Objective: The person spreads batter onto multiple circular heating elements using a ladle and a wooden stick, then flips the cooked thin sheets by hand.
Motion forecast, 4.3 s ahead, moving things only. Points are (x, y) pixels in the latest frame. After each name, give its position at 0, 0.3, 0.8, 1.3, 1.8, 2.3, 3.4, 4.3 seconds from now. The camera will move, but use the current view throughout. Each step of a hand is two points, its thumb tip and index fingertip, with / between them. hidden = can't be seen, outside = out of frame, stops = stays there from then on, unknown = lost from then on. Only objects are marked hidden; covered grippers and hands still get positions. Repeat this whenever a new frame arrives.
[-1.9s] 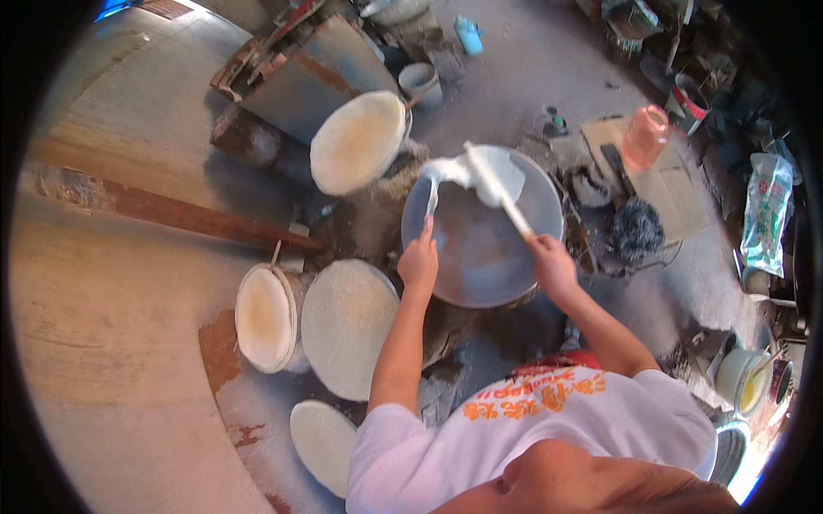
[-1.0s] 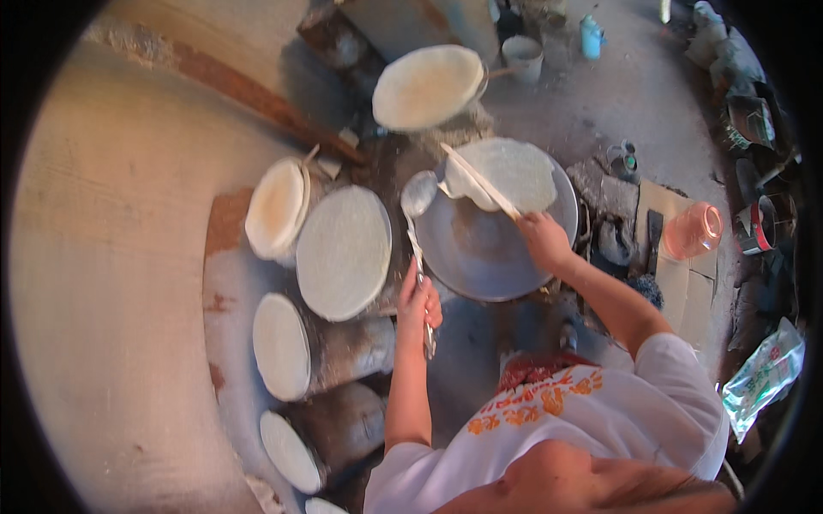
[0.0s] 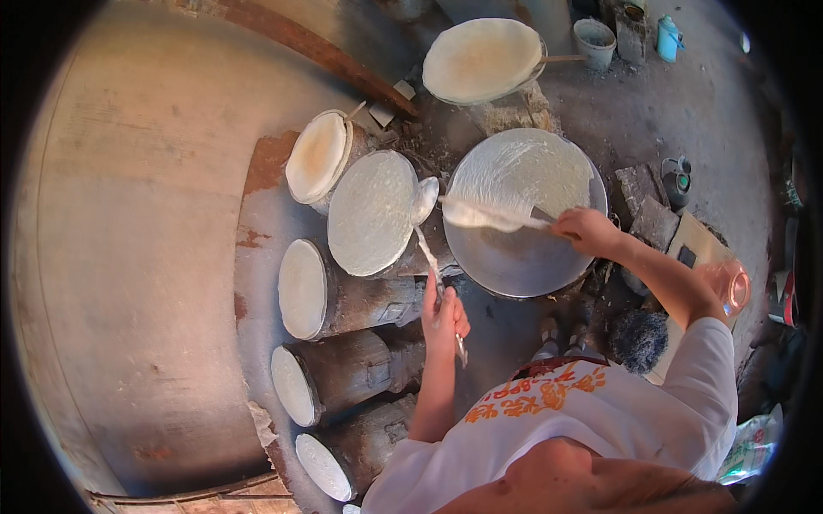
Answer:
metal ladle: (431, 261) (427, 275) (476, 306) (371, 299) (362, 320) (430, 299) (487, 232) (528, 279)
long flat wooden stick: (508, 216) (515, 221) (547, 223) (460, 272) (544, 269) (578, 234) (583, 227) (549, 262)
left hand: (451, 290)/(433, 270) (448, 301)/(429, 283) (489, 337)/(476, 312) (387, 335)/(375, 297) (377, 361)/(366, 319) (443, 342)/(431, 297) (501, 262)/(487, 227) (530, 273)/(526, 294)
right hand: (575, 233)/(557, 227) (584, 220)/(569, 214) (616, 256)/(602, 244) (468, 299)/(470, 293) (527, 304)/(534, 291) (587, 285)/(588, 270) (622, 267)/(618, 252) (565, 312)/(565, 296)

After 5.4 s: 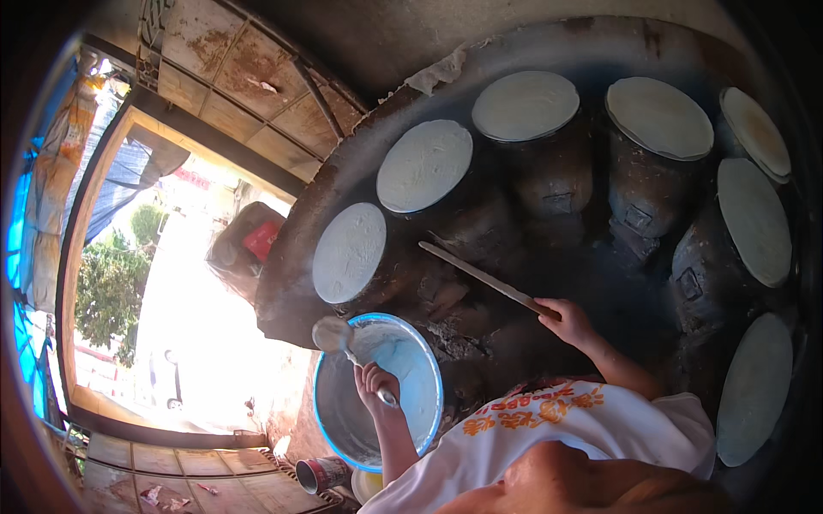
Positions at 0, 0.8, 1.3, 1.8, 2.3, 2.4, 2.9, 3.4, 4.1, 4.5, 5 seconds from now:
long flat wooden stick: (492, 281) (343, 113) (324, 72) (616, 23) (721, 114) (726, 124) (677, 81) (647, 56) hidden hidden hidden
thin round pancake sheet: (658, 117) (658, 117) (658, 117) (653, 111) (669, 114) (667, 112) (659, 130) (667, 104) hidden (766, 120) hidden
left hand: (356, 364)/(362, 379) (401, 270)/(405, 267) (352, 214)/(353, 213) (615, 137)/(623, 119) (639, 143)/(647, 138) (639, 141)/(647, 137) (624, 92)/(622, 78) (622, 72)/(618, 68) (703, 17)/(702, 16) (730, 123)/(733, 122) (736, 172)/(739, 163)
right hand: (542, 317)/(539, 299) (367, 128)/(363, 126) (352, 79)/(353, 81) (645, 59)/(644, 47) (714, 161)/(717, 172) (717, 168)/(721, 179) (701, 128)/(706, 124) (698, 108)/(700, 100) unknown

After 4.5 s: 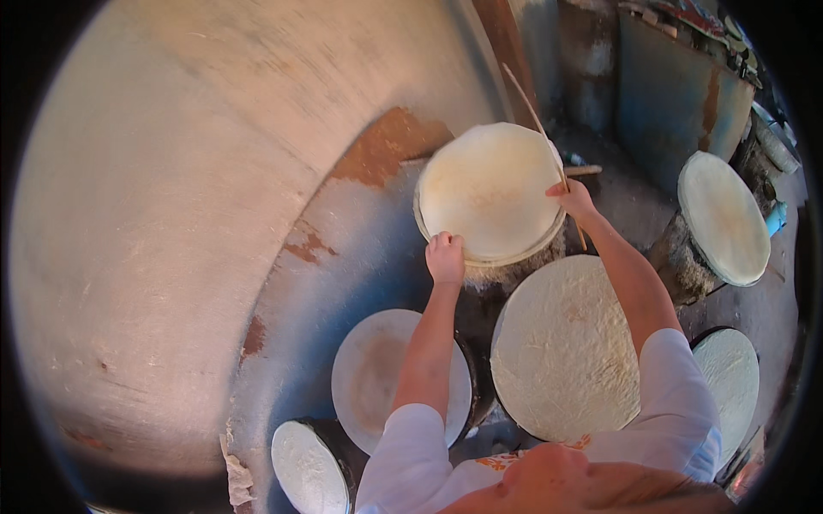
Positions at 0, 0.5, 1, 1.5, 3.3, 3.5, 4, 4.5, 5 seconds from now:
long flat wooden stick: (550, 149) (621, 211) (693, 277) (691, 246) (752, 217) (708, 241) outside outside outside
thin round pancake sheet: (490, 191) (513, 208) stops
thin round pancake sheet: (568, 350) (579, 348) (576, 350) (603, 355) (711, 214) stops
left hand: (454, 244)/(456, 237) (510, 301)/(504, 280) (510, 276)/(504, 277) (523, 311)/(516, 312) (672, 277)/(675, 262) (598, 419)/(597, 403) outside outside outside
right hand: (551, 191)/(550, 191) (628, 260)/(619, 252) (680, 339)/(675, 328) (688, 339)/(690, 333) (741, 260)/(740, 254) (688, 324)/(686, 327) outside outside outside

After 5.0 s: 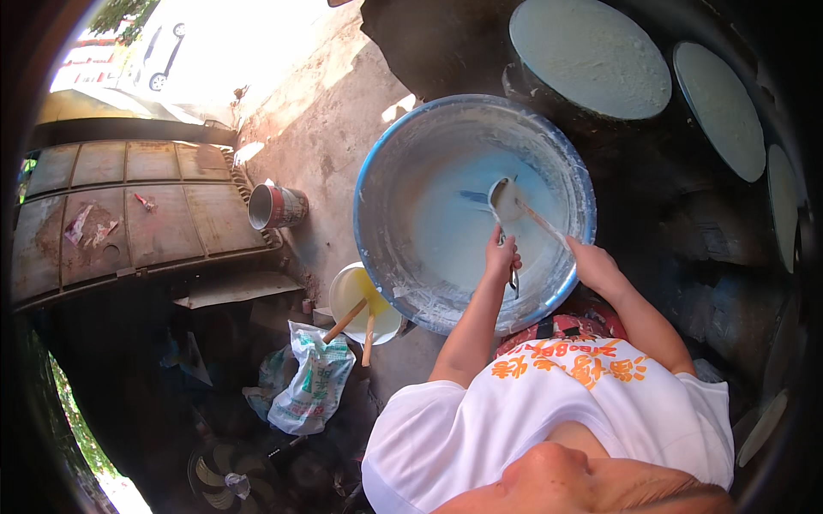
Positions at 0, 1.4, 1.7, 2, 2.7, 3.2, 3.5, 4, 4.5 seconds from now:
metal ladle: (503, 234) (487, 175) (416, 182) (453, 240) hidden hidden (783, 362) (791, 335) (795, 319)
long flat wooden stick: (547, 226) (616, 206) (584, 200) (566, 236) hidden (749, 396) (750, 380) (765, 385) (782, 361)
left hand: (504, 236)/(491, 223) (465, 220)/(494, 182) (401, 226)/(416, 289) (434, 273)/(446, 272) (797, 289)/(789, 309) unknown
right hand: (579, 248)/(574, 237) (656, 273)/(629, 223) (632, 285)/(607, 245) (619, 313)/(597, 290) (764, 361)/(771, 338) (731, 394)/(736, 396) (740, 373)/(742, 378) (752, 377)/(757, 379) (763, 366)/(768, 363)

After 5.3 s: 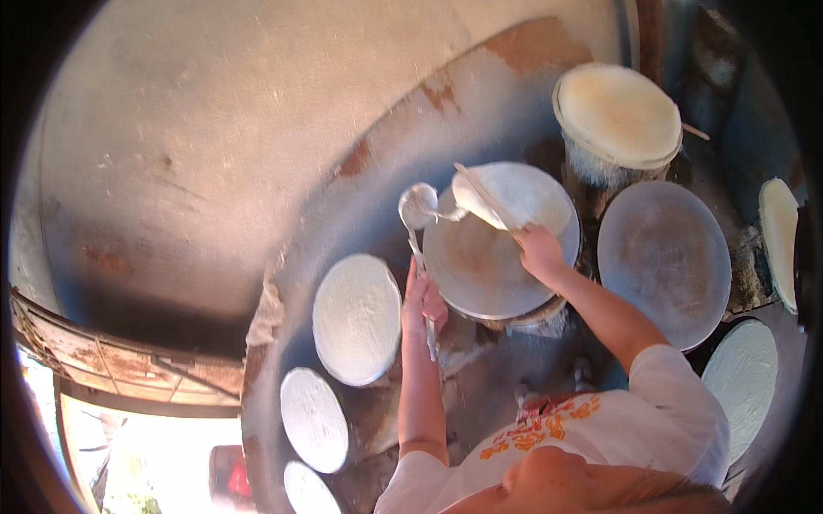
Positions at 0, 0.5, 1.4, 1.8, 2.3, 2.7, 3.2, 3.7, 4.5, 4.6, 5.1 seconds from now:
metal ladle: (418, 257) (447, 279) (435, 307) (440, 324) (442, 306) (399, 329) (389, 338) (449, 305) (503, 260) (485, 251) (514, 292)
long flat wooden stick: (492, 206) (497, 213) (499, 242) (526, 222) (534, 267) (474, 305) (489, 315) (516, 305) (594, 257) (567, 256) (530, 278)
left hand: (423, 268)/(420, 247) (450, 292)/(442, 272) (466, 328)/(440, 314) (471, 348)/(444, 329) (455, 335)/(442, 307) (397, 337)/(396, 341) (394, 358)/(393, 331) (452, 322)/(454, 293) (492, 262)/(484, 276) (482, 248)/(478, 258) (525, 286)/(520, 306)
right hand: (529, 239)/(518, 226) (545, 232)/(531, 225) (557, 227)/(540, 226) (588, 221)/(570, 216) (595, 286)/(584, 277) (475, 332)/(478, 322) (508, 345)/(512, 330) (577, 302)/(575, 289) (599, 295)/(598, 289) (592, 289)/(590, 285) (552, 323)/(550, 307)

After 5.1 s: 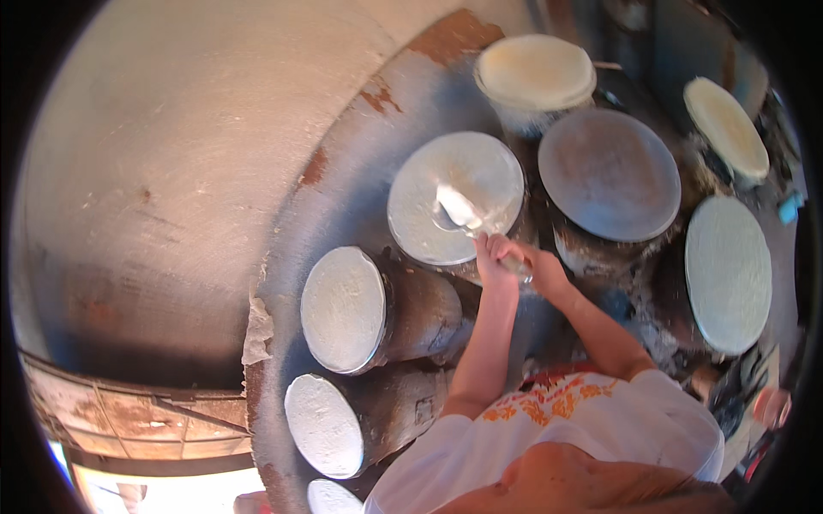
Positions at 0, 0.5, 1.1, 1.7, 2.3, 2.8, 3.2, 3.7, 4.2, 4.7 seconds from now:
metal ladle: (476, 235) (431, 229) (652, 178) (629, 154) (581, 154) (562, 156) (571, 180) (585, 207) (591, 259) (558, 244)
long flat wooden stick: (489, 225) (511, 212) (675, 215) (660, 179) (641, 173) (623, 151) (638, 142) (600, 156) (601, 188) (621, 180)
left hand: (484, 228)/(485, 246) (427, 229)/(431, 250) (641, 179)/(636, 196) (631, 161)/(630, 146) (574, 175)/(574, 153) (563, 189)/(556, 163) (574, 215)/(565, 185) (588, 252)/(580, 221) (597, 293)/(585, 264) (579, 285)/(559, 257)
right hand: (522, 260)/(515, 246) (533, 259)/(523, 249) (666, 259)/(669, 240) (653, 234)/(655, 215) (639, 226)/(638, 211) (644, 206)/(636, 192) (662, 187)/(656, 176) (646, 185)/(638, 177) (650, 200)/(641, 196) (672, 205)/(660, 194)

